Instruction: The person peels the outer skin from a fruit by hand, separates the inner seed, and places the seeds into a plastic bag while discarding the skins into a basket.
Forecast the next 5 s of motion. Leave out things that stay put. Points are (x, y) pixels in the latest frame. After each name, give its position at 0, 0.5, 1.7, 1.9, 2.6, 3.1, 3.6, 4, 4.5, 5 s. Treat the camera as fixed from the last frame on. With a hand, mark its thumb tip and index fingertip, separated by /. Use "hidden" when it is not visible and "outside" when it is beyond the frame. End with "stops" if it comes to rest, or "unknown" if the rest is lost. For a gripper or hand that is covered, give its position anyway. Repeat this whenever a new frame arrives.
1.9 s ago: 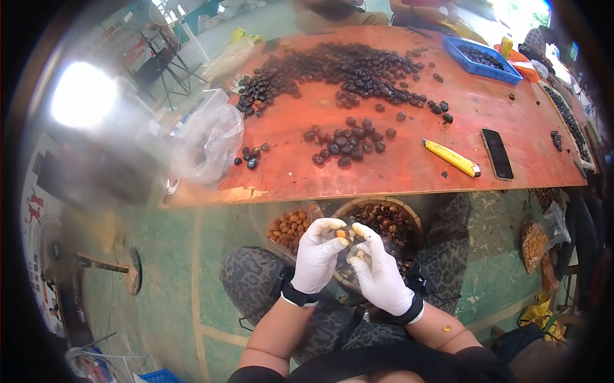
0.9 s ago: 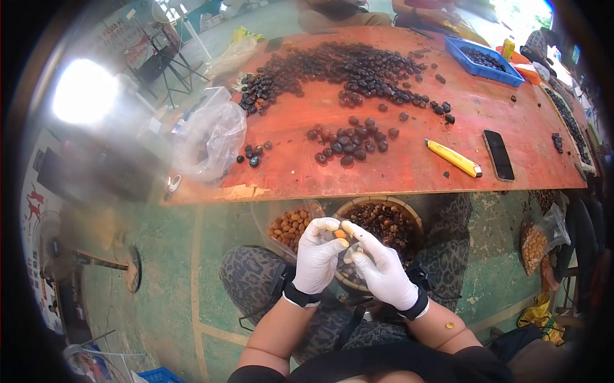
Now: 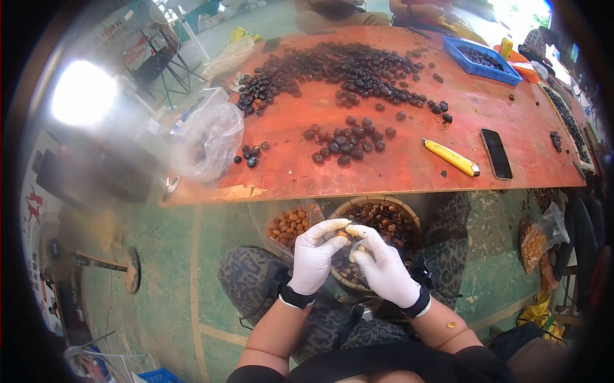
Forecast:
small round fruit: (342, 234) (341, 234) (338, 231) (337, 231) (290, 214) hidden hidden hidden hidden hidden
small round fruit: (318, 159) (318, 159) (318, 159) (318, 159) (318, 159) (316, 159) (347, 219) (344, 224) (339, 226) (347, 227)
small metal peeling blade: (355, 241) (352, 243) (353, 241) (351, 241) hidden hidden (368, 236) (356, 233) stops
left hand: (345, 241)/(343, 221) (346, 243)/(341, 228) (339, 237)/(335, 222) (340, 240)/(336, 225) (290, 222)/(295, 206) (321, 166)/(312, 146) (344, 229)/(342, 205) (345, 234)/(338, 213) (347, 234)/(335, 218) (343, 229)/(344, 213)
right hand: (356, 256)/(351, 229) (356, 252)/(348, 230) (354, 254)/(350, 222) (353, 253)/(348, 222) (370, 238)/(366, 214) (375, 246)/(366, 223) (369, 253)/(367, 223) (356, 251)/(353, 221) (353, 247)/(348, 218) (367, 227)/(361, 209)

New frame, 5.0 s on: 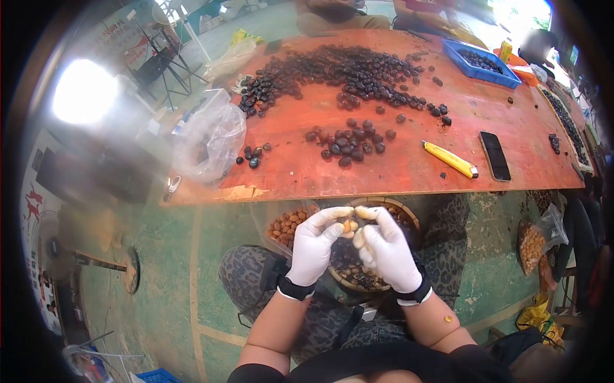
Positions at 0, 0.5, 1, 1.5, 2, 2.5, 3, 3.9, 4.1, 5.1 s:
left hand: (344, 229)/(345, 213) (346, 231)/(344, 214) (345, 229)/(345, 214) (344, 229)/(337, 213) (344, 231)/(336, 214) (347, 233)/(340, 216) (349, 233)/(341, 220) (351, 234)/(348, 219) (350, 234)/(347, 219) (335, 230)/(333, 214)
right hand: (368, 226)/(362, 209) (363, 248)/(358, 215) (369, 228)/(363, 207) (355, 246)/(353, 215) (354, 247)/(351, 215) (356, 246)/(351, 218) (358, 244)/(349, 223) (362, 245)/(359, 217) (360, 244)/(356, 220) (352, 249)/(352, 218)

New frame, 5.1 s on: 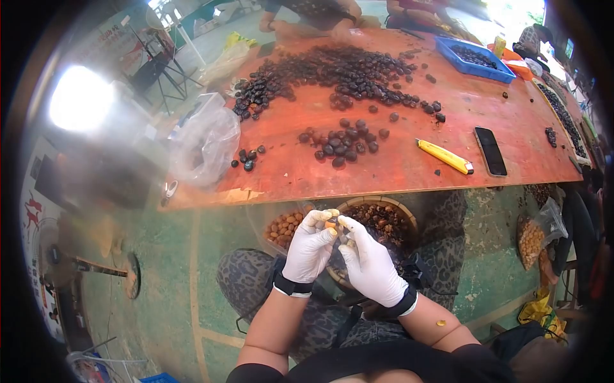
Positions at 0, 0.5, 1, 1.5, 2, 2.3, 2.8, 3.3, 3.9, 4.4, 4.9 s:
small round fruit: (319, 155) (319, 155) (319, 155) (317, 161) (344, 216) (340, 219) (337, 221) (339, 216) stops
small metal peeling blade: (342, 235) (345, 229) (349, 229) (353, 230) (357, 230) (353, 228) stops
left hand: (329, 231)/(326, 214) (333, 230)/(330, 215) (294, 211)/(294, 198) (325, 168)/(320, 150) (342, 225)/(341, 202) (342, 229)/(337, 207) (343, 231)/(336, 212) (340, 226)/(335, 204) (344, 229)/(344, 207) (341, 224)/(337, 206) (344, 228)/(338, 213)
right hand: (346, 249)/(345, 217) (345, 240)/(342, 211) (366, 231)/(363, 207) (372, 239)/(373, 213) (356, 247)/(356, 218) (352, 245)/(351, 216) (353, 240)/(348, 214) (355, 243)/(354, 211) (355, 239)/(349, 216) (356, 234)/(354, 220) (350, 239)/(346, 213)

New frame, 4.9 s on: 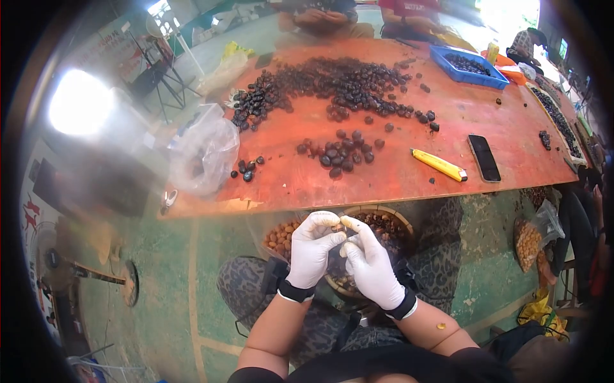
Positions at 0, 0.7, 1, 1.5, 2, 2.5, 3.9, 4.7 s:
small round fruit: (339, 227) (343, 228) (341, 227) (340, 230) (343, 230) (339, 229) (342, 233) (353, 240)
left hand: (342, 236)/(335, 222) (340, 234)/(341, 217) (343, 236)/(339, 219) (342, 237)/(336, 223) (335, 230)/(336, 215) (336, 232)/(333, 221) (343, 239)/(336, 225) (349, 238)/(347, 228)
right hand: (347, 247)/(344, 222) (368, 236)/(364, 213) (353, 250)/(352, 220) (352, 248)/(346, 223) (360, 246)/(359, 224) (350, 248)/(346, 219) (353, 252)/(352, 222) (359, 260)/(359, 229)

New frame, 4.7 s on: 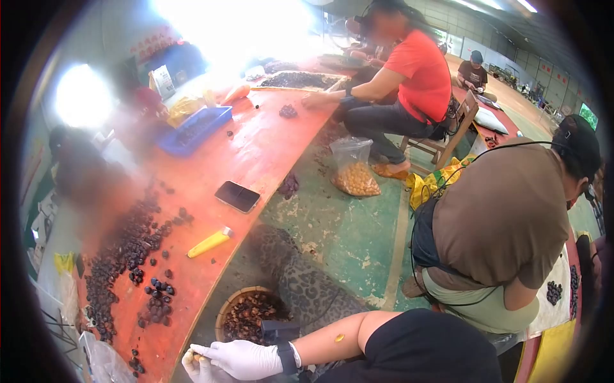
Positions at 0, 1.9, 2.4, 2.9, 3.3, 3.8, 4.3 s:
small round fruit: (198, 356) (214, 351) (198, 351) (198, 348) (195, 350) hidden hidden
left hand: (200, 355)/(195, 350) (208, 354)/(207, 344) (201, 354)/(193, 344) (202, 351)/(195, 345) (194, 352)/(189, 342) (179, 372)/(171, 365) (270, 357)/(258, 343)
right hand: (215, 362)/(195, 346) (232, 355)/(212, 344) (206, 345)/(187, 335) (219, 350)/(195, 339) (205, 348)/(192, 341) (227, 340)/(216, 332) (245, 330)/(245, 325)

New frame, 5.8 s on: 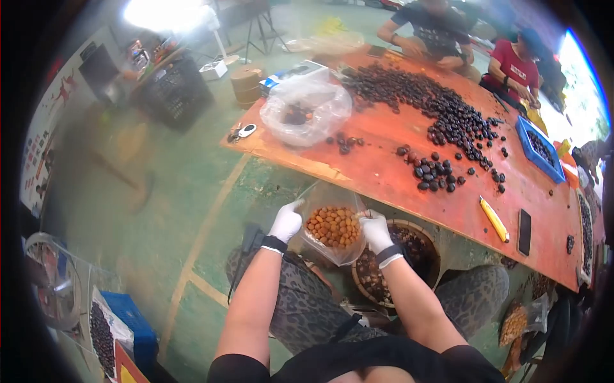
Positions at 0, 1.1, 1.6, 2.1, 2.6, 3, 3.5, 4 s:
small round fruit: (423, 186) (423, 186) (423, 186) (421, 195) (451, 241) (439, 248) (429, 247) (430, 251)
clear plastic bag of orange seeds: (332, 226) (330, 222) (361, 230) stops
small metal peeling blade: hidden hidden hidden hidden (466, 252) (456, 255) (443, 258) (442, 259)
left hand: (295, 217)/(301, 201) (289, 208)/(293, 187) (389, 190)/(385, 177) (433, 199)/(432, 186) (459, 249)/(458, 231) (446, 254)/(446, 240) (434, 253)/(434, 238) (441, 256)/(441, 245)
right hand: (358, 213)/(358, 216) (369, 209)/(371, 207) (426, 229)/(428, 215) (457, 245)/(456, 234) (460, 266)/(472, 237) (458, 259)/(457, 241) (440, 269)/(450, 243) (442, 267)/(444, 247)

